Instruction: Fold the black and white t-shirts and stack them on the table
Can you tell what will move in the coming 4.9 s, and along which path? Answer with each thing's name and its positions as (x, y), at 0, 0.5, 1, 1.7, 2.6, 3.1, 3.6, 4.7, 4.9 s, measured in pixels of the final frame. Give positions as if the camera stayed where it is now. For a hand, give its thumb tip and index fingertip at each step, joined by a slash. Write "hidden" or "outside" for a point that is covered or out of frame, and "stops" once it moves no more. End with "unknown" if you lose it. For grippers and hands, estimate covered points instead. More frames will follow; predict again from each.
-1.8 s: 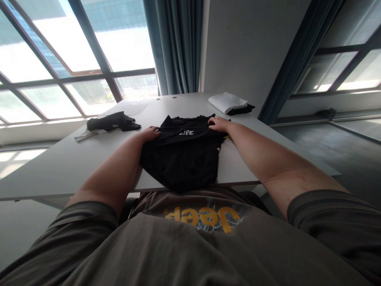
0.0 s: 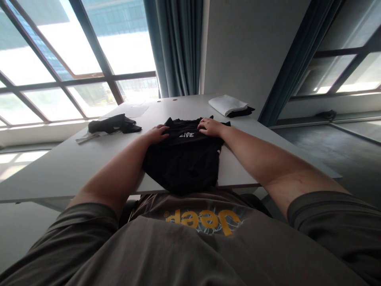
right hand: (198, 133)/(196, 129) (192, 134)/(190, 128) (193, 132)/(192, 127) (217, 123)/(225, 120) (209, 126)/(214, 122) (195, 123)/(197, 120) (212, 122)/(216, 121) (233, 122)/(235, 122) (232, 122)/(234, 120)

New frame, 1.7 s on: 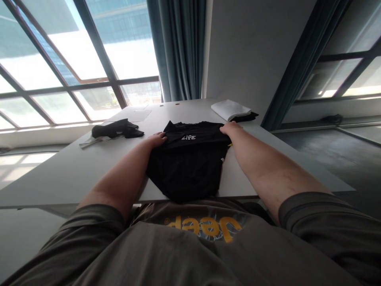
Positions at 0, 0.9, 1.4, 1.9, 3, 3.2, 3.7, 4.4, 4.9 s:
left hand: (166, 138)/(165, 133) (165, 137)/(164, 133) (165, 137)/(165, 133) (165, 137)/(164, 133) (166, 138)/(166, 134) (185, 140)/(187, 134) (207, 168)/(219, 161) (181, 140)/(182, 131) (181, 142)/(181, 136)
right hand: (219, 128)/(227, 125) (210, 131)/(215, 126) (196, 128)/(199, 125) (214, 127)/(218, 125) (235, 127)/(237, 127) (234, 127)/(236, 125) (236, 123)/(234, 121) (241, 121)/(240, 119) (215, 117)/(213, 115)

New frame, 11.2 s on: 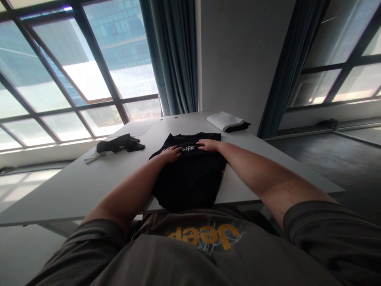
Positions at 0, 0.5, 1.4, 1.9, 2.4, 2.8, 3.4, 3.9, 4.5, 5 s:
black printed t-shirt: (189, 171) (188, 170) (179, 172) (182, 172) (180, 170) (177, 167) (178, 167) (182, 168) (182, 176) (185, 176)
left hand: (181, 153)/(181, 148) (174, 152)/(173, 145) (156, 152)/(151, 150) (167, 145)/(165, 141) unknown
right hand: (197, 149)/(195, 144) (197, 149)/(196, 143) (198, 147)/(198, 142) (202, 141)/(205, 136) (202, 140)/(202, 137) (199, 168)/(190, 167) (222, 186)/(211, 183) (228, 176)/(220, 180) (238, 177)/(230, 178) (209, 151)/(209, 149)

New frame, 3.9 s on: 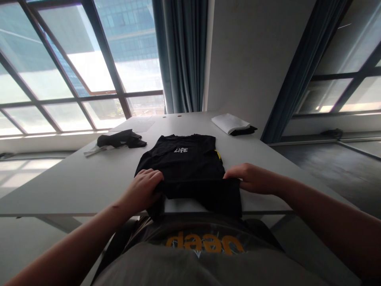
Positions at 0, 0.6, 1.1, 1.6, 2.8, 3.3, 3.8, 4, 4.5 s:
black printed t-shirt: (185, 171) (185, 179) (186, 177) (189, 171) (186, 171) (189, 169) (197, 168) (201, 169) (200, 170)
left hand: (155, 191)/(158, 186) (132, 193)/(140, 187) (155, 161)/(154, 158) unknown
right hand: (234, 183)/(225, 187) (244, 185)/(235, 185) (213, 154)/(213, 151) (213, 146)/(211, 145) (211, 148)/(207, 145) stops

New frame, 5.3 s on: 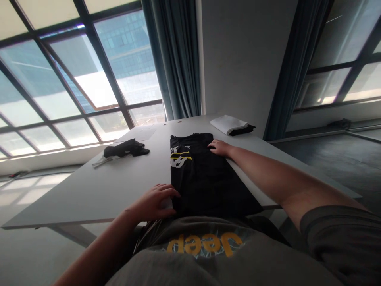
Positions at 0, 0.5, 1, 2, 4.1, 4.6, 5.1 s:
left hand: (176, 212)/(181, 199) (181, 210)/(176, 214) (185, 169)/(183, 165) (199, 176)/(207, 169) (211, 179)/(219, 178) (215, 189)/(224, 186) (200, 171)/(199, 172)

